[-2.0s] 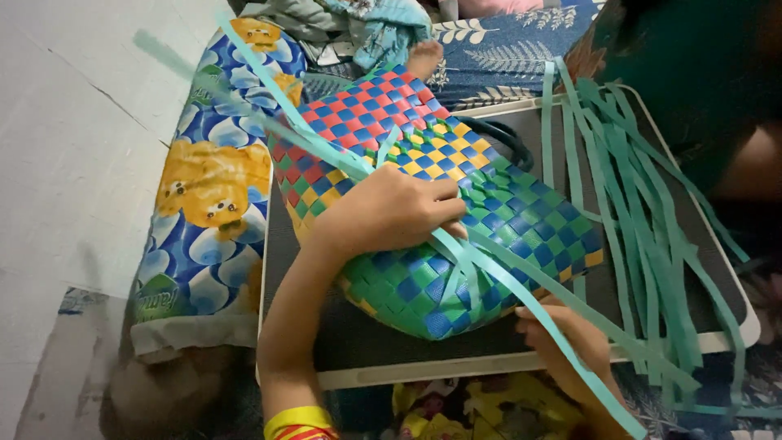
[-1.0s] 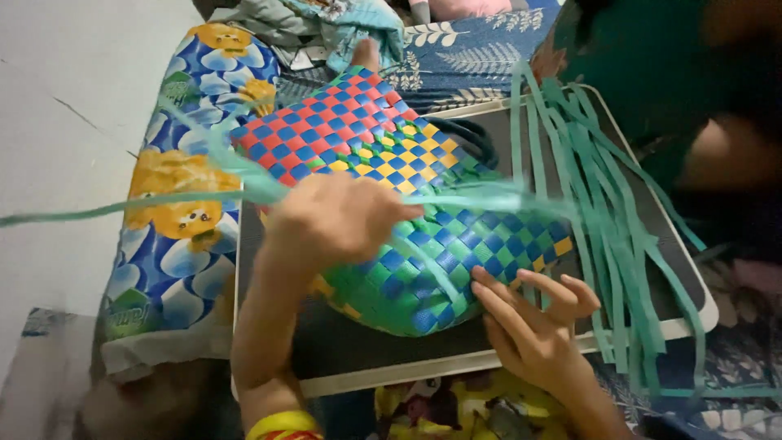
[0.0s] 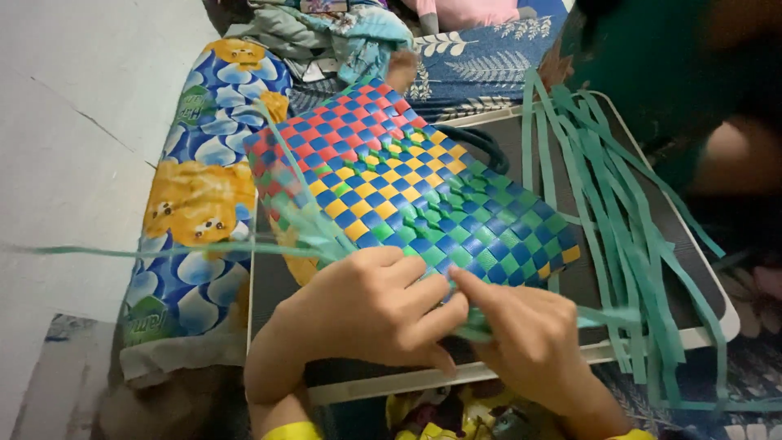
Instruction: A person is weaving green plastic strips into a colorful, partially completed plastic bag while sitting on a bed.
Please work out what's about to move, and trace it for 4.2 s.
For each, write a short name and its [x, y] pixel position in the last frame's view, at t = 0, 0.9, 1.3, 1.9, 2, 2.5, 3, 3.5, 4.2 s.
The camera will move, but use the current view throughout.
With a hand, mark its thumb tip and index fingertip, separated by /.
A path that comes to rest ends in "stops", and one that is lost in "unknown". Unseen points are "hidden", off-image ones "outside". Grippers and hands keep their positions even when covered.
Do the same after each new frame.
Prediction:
bunch of green plastic strips: [409, 293] [539, 219] [678, 158] [751, 195] [740, 185] [605, 200] [589, 227] hidden hidden
left hand: [474, 341]/[440, 306] [192, 119]/[221, 108] [145, 158]/[128, 105] [254, 182]/[226, 135] [258, 182]/[231, 135] [281, 189]/[254, 137] [285, 192]/[265, 143] stops
right hand: [442, 328]/[455, 272] [600, 273]/[614, 284] [700, 235]/[699, 264] [725, 226]/[715, 242] [720, 219]/[709, 237] [613, 216]/[641, 238] [574, 255]/[597, 286] [614, 244]/[648, 255] [623, 245]/[635, 252]

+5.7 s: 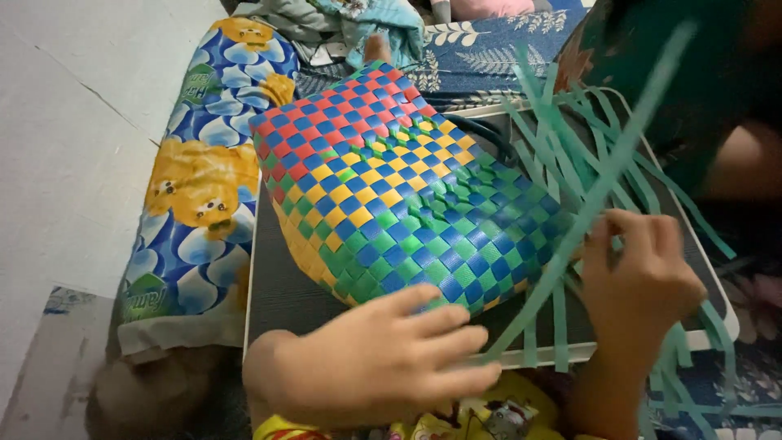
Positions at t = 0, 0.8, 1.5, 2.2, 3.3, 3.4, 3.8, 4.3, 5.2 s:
single green plastic strip: [586, 220] [539, 256] [539, 276] [466, 262] [422, 258] [409, 242] [382, 300] [430, 305] [449, 337]
left hand: [465, 384]/[492, 368] [440, 361]/[483, 338] [421, 264]/[424, 213] [419, 262]/[429, 244] [333, 271]/[319, 267] [304, 255]/[300, 235] [458, 297]/[452, 256] [499, 308]/[482, 261] [504, 256]/[487, 248]
right hand: [609, 213]/[614, 226] [566, 259]/[568, 242] [635, 367]/[615, 310] [520, 304]/[499, 260] [510, 260]/[517, 218] [509, 257]/[517, 219] [493, 283]/[494, 266] [476, 306]/[483, 285] [476, 299]/[472, 292]

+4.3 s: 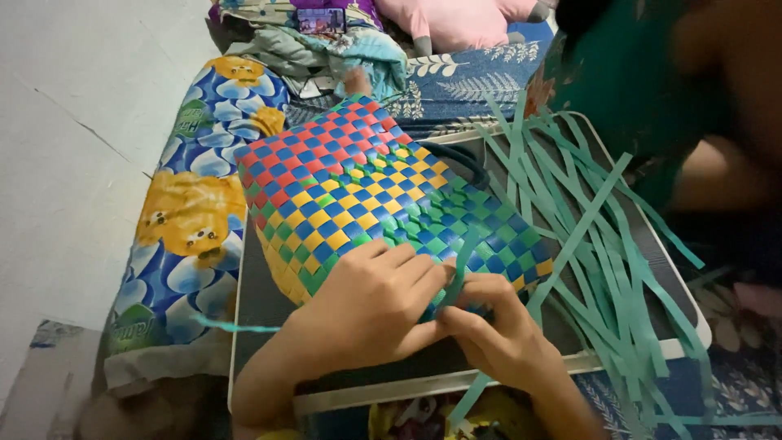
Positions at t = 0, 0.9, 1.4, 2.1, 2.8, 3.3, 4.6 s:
single green plastic strip: [397, 320] [415, 350] [433, 344] [450, 340] [457, 341] [429, 372] [360, 346]
left hand: [458, 320]/[442, 277] [458, 271]/[444, 265] [472, 295]/[447, 289] [469, 276]/[468, 271] [467, 278]/[469, 277] [468, 335]/[462, 334] [488, 326]/[448, 330]
right hand: [442, 320]/[445, 300] [444, 313]/[438, 307] [481, 284]/[480, 268] [482, 272]/[478, 270] [480, 273]/[476, 274] [603, 355]/[618, 318] [444, 353]/[447, 309]

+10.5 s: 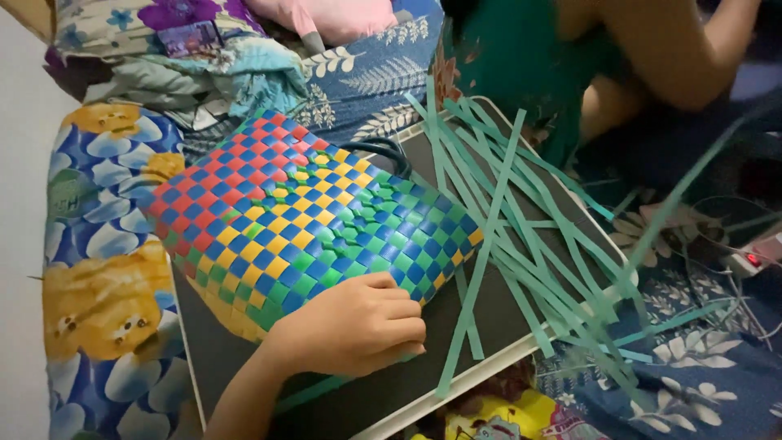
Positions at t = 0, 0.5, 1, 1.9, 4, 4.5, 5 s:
single green plastic strip: [324, 389] [370, 383] [353, 386] [376, 394] [687, 437] [478, 317] [464, 312]

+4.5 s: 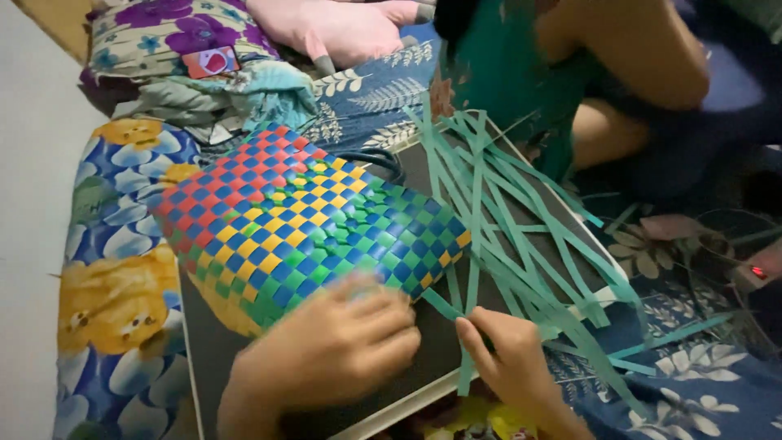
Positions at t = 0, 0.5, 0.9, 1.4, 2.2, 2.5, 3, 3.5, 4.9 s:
single green plastic strip: [450, 310] [437, 306] [492, 271] [535, 267] [432, 309] [426, 322] [423, 317] [412, 318] [411, 303]
left hand: [418, 348]/[403, 347] [361, 239]/[361, 214] [365, 234]/[364, 209] [361, 233]/[360, 210] [356, 236]/[355, 213] [360, 241]/[359, 223] [362, 243]/[358, 225] [370, 251]/[361, 228] [371, 245]/[360, 233]
right hand: [458, 324]/[472, 343] [442, 311]/[462, 339] [502, 273]/[515, 306] [507, 278]/[503, 268] [443, 331]/[435, 312] [440, 334]/[438, 339] [430, 320]/[439, 342] [417, 320]/[426, 347] [424, 306]/[425, 338]

